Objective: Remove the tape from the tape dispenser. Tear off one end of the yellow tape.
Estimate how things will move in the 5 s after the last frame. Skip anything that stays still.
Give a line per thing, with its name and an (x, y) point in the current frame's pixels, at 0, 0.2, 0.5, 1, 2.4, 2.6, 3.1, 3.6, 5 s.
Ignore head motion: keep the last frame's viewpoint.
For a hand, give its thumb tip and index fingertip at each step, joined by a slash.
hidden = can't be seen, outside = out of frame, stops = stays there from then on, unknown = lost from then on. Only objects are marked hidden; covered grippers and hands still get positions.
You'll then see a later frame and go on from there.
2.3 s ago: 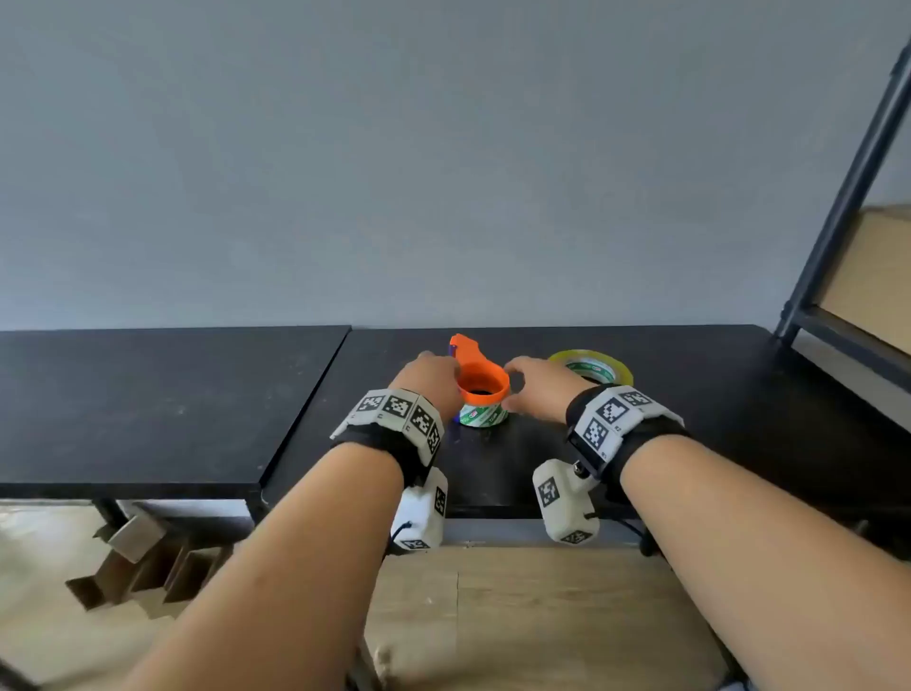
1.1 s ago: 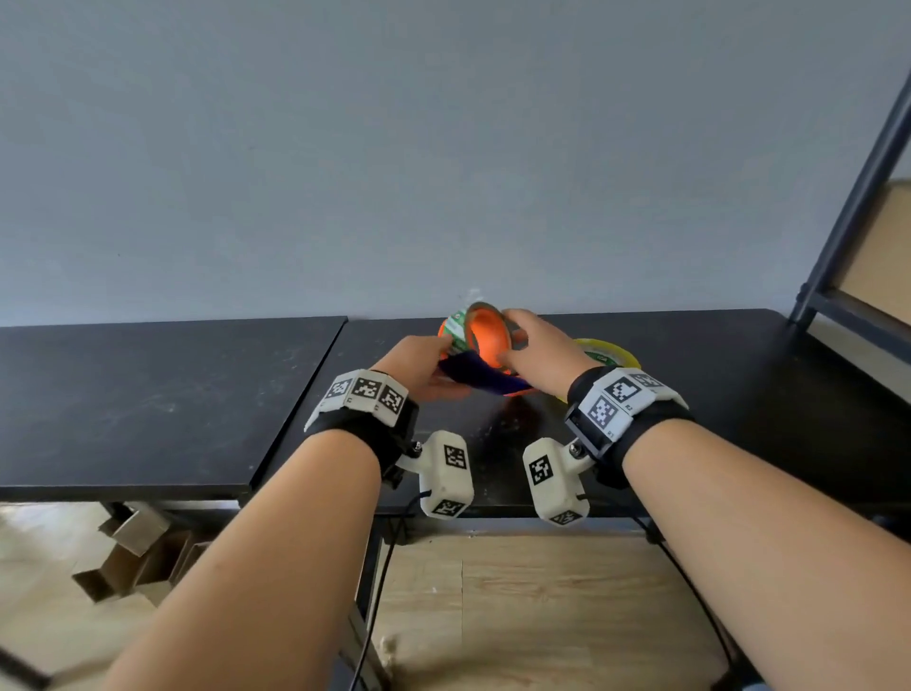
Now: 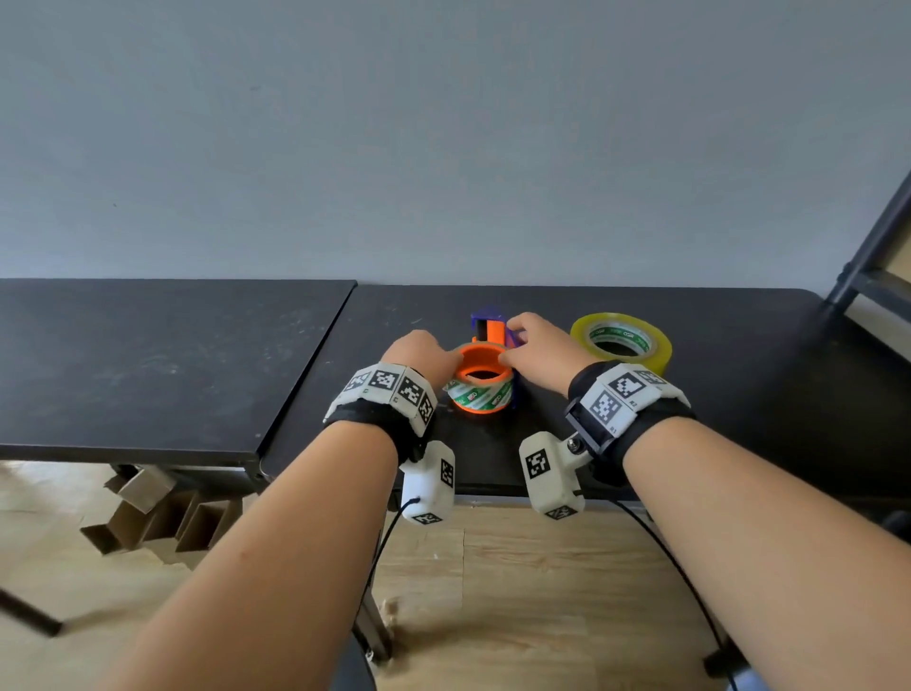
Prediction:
orange and purple tape dispenser: (485, 359) (487, 357) (498, 355) (504, 356) (484, 374) (481, 400) (528, 374) stops
green and white printed tape roll: (481, 390) (483, 390) (483, 386) (481, 355) (481, 366) (480, 356) (539, 308) (747, 340) (775, 376)
left hand: (465, 351)/(445, 372) (506, 373)/(467, 342) (495, 406)/(475, 350) (493, 366)/(457, 309) (491, 393)/(454, 314) (480, 415)/(464, 353) (465, 343)/(473, 306) (609, 337)/(617, 307) (545, 343)/(549, 325)
right hand: (500, 356)/(509, 325) (508, 349)/(497, 337) (545, 342)/(528, 315) (547, 336)/(535, 318) (506, 341)/(532, 360) (515, 336)/(539, 356) (572, 299)/(571, 334) (753, 337)/(753, 353) (617, 368)/(612, 372)

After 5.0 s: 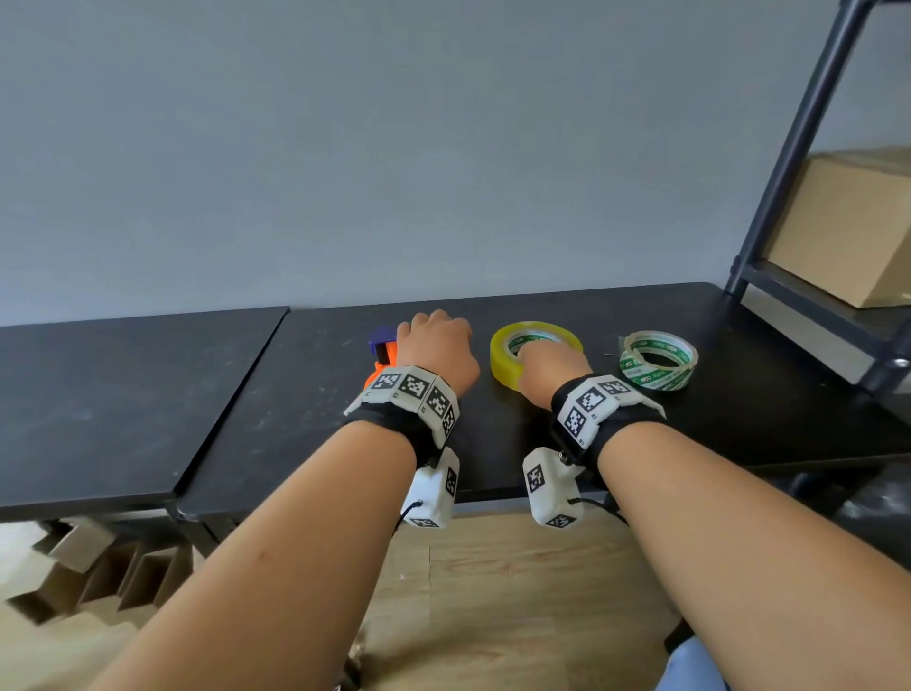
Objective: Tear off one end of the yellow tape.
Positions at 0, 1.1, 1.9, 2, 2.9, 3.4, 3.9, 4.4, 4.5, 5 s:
yellow tape roll: (535, 352) (478, 330) (458, 319) (461, 322) (456, 324) (467, 316) (458, 317) (467, 315) (469, 317) (467, 323)
left hand: (458, 354)/(464, 335) (469, 299)/(455, 287) (434, 271)/(429, 277) (456, 290)/(434, 274) (437, 277)/(444, 290) (463, 297)/(445, 265) (432, 273)/(444, 285) (461, 290)/(437, 261) (463, 290)/(439, 263) (445, 282)/(432, 284)
right hand: (530, 371)/(529, 374) (490, 318)/(474, 312) (472, 325)/(467, 336) (478, 316)/(467, 328) (472, 329)/(445, 325) (483, 311)/(473, 318) (468, 328)/(438, 315) (484, 317)/(469, 314) (489, 322)/(478, 319) (483, 320)/(470, 326)

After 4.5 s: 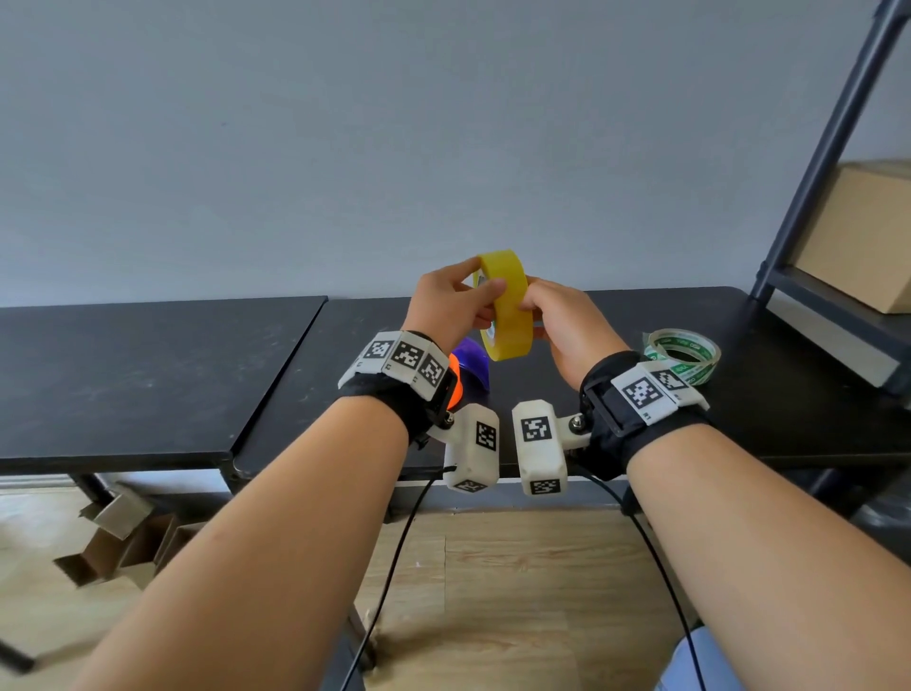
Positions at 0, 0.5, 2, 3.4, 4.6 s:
yellow tape roll: (504, 305) (502, 311) (511, 327) (526, 359) (549, 354)
left hand: (501, 278)/(478, 254) (484, 271)/(470, 274) (470, 280)/(474, 273) (492, 305)/(495, 312) (519, 298)/(521, 301)
right hand: (525, 307)/(513, 306) (519, 305)/(506, 311) (509, 324)/(495, 317) (517, 351)/(506, 348) (542, 343)/(530, 339)

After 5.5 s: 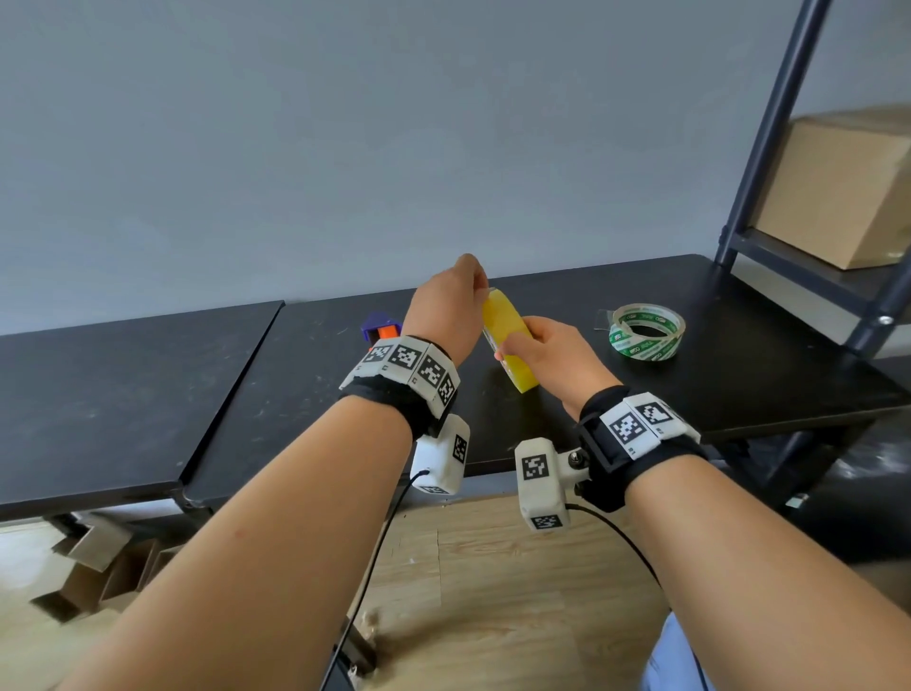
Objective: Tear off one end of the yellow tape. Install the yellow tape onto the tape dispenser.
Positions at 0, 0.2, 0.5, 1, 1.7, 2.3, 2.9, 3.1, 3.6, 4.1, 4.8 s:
yellow tape roll: (510, 341) (511, 343) (506, 345) (513, 353) (526, 357) (493, 335) (446, 327) (430, 335) (411, 328) (376, 325) (385, 353)
left hand: (476, 278)/(477, 278) (474, 274)/(473, 274) (465, 282)/(470, 282) (466, 282)/(475, 281) (451, 305)/(454, 282) (488, 312)/(469, 278) (447, 315)/(434, 269) (419, 320)/(406, 278) (384, 317)/(379, 305) (348, 320)/(346, 342) (362, 352)/(352, 367)
right hand: (502, 345)/(498, 353) (507, 335)/(506, 354) (486, 344)/(496, 337) (499, 335)/(517, 316) (537, 315)/(534, 318) (539, 274)/(543, 282) (502, 272)/(496, 287) (500, 282)/(494, 293) (449, 272)/(454, 272) (393, 317)/(413, 301) (408, 332)/(414, 338)

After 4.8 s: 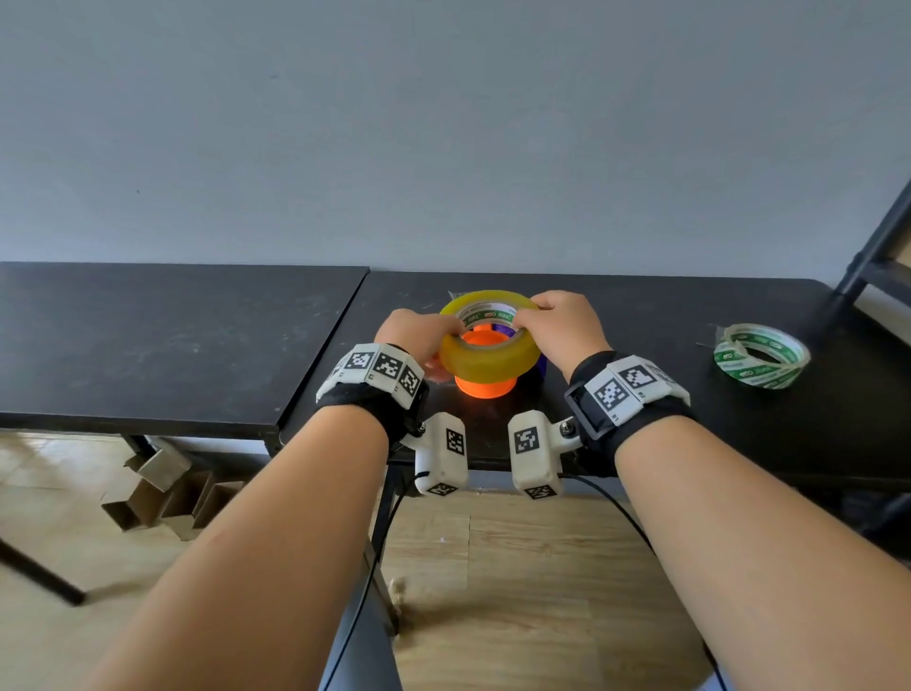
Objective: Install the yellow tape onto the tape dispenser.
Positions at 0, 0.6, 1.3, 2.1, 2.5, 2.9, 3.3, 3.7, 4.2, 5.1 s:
orange and purple tape dispenser: (488, 363) (488, 363) (488, 363) (488, 363) (488, 363) (488, 363) (499, 342) (501, 346) (536, 330) (573, 340)
yellow tape roll: (488, 335) (479, 339) (479, 332) (485, 333) (486, 342) (491, 353) (490, 366) (491, 369) (512, 347) (527, 340)
left hand: (467, 330)/(453, 343) (452, 321)/(444, 350) (450, 313)/(435, 346) (458, 316)/(452, 341) (466, 353)/(453, 354) (468, 350)/(455, 360) (469, 345)/(454, 365) (466, 349)/(451, 363) (509, 307)/(487, 303) (558, 329)/(524, 321)
right hand: (517, 317)/(517, 324) (506, 317)/(510, 311) (508, 305)/(509, 303) (508, 317)/(520, 316) (508, 330)/(520, 315) (519, 335)/(532, 348) (521, 338)/(539, 315) (499, 340)/(532, 330) (534, 351)/(543, 353) (602, 314)/(593, 301)

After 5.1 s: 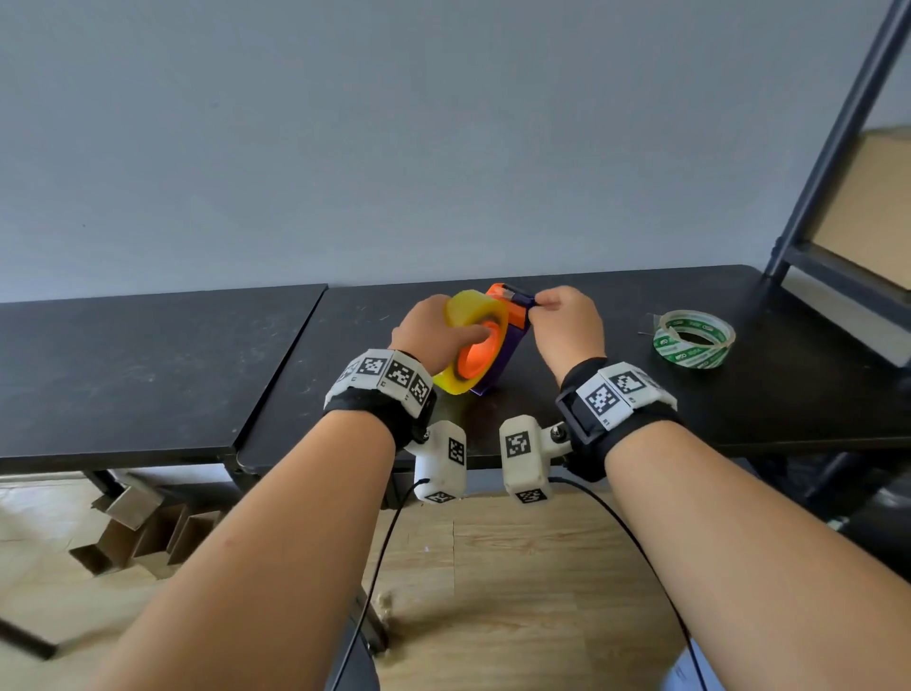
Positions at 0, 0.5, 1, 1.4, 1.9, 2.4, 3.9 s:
orange and purple tape dispenser: (494, 338) (477, 347) (470, 346) (473, 338) (493, 331) (497, 329) (464, 317)
yellow tape roll: (470, 342) (470, 343) (474, 344) (477, 345) (497, 327) (495, 327) (470, 340)
left hand: (496, 329)/(466, 324) (489, 342)/(465, 313) (488, 337)/(461, 320) (491, 325)/(459, 325) (506, 328)/(474, 316) (497, 329)/(469, 318) (473, 329)/(445, 315)
right hand: (539, 312)/(532, 300) (500, 286)/(503, 298) (511, 288)/(504, 302) (516, 283)/(517, 300) (540, 296)/(565, 300) (535, 291)/(547, 311) (541, 259)/(530, 268)

